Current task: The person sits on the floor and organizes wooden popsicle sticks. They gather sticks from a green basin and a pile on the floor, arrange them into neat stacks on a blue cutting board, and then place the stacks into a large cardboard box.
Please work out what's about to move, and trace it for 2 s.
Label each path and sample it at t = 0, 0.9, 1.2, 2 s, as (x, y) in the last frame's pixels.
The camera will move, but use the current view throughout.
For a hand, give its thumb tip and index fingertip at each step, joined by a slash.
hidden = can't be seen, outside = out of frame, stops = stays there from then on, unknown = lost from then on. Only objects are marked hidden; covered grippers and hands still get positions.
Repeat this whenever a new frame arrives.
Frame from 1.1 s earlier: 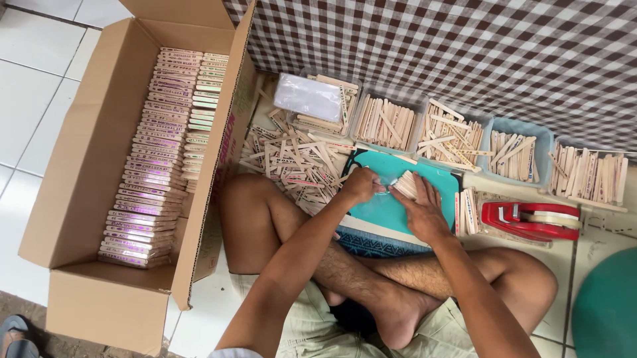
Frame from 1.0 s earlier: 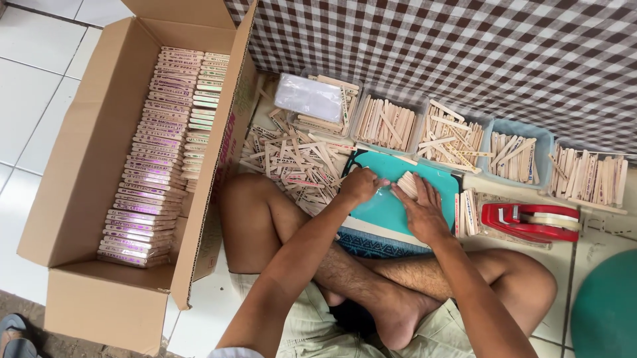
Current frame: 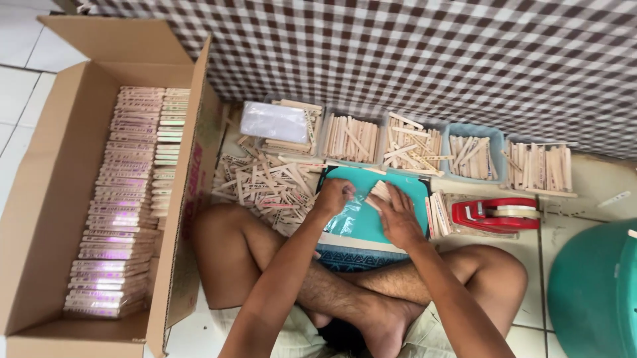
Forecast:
right hand: (380, 212)/(368, 196) (385, 211)/(377, 194) (382, 208)/(377, 193) (382, 209)/(382, 190)

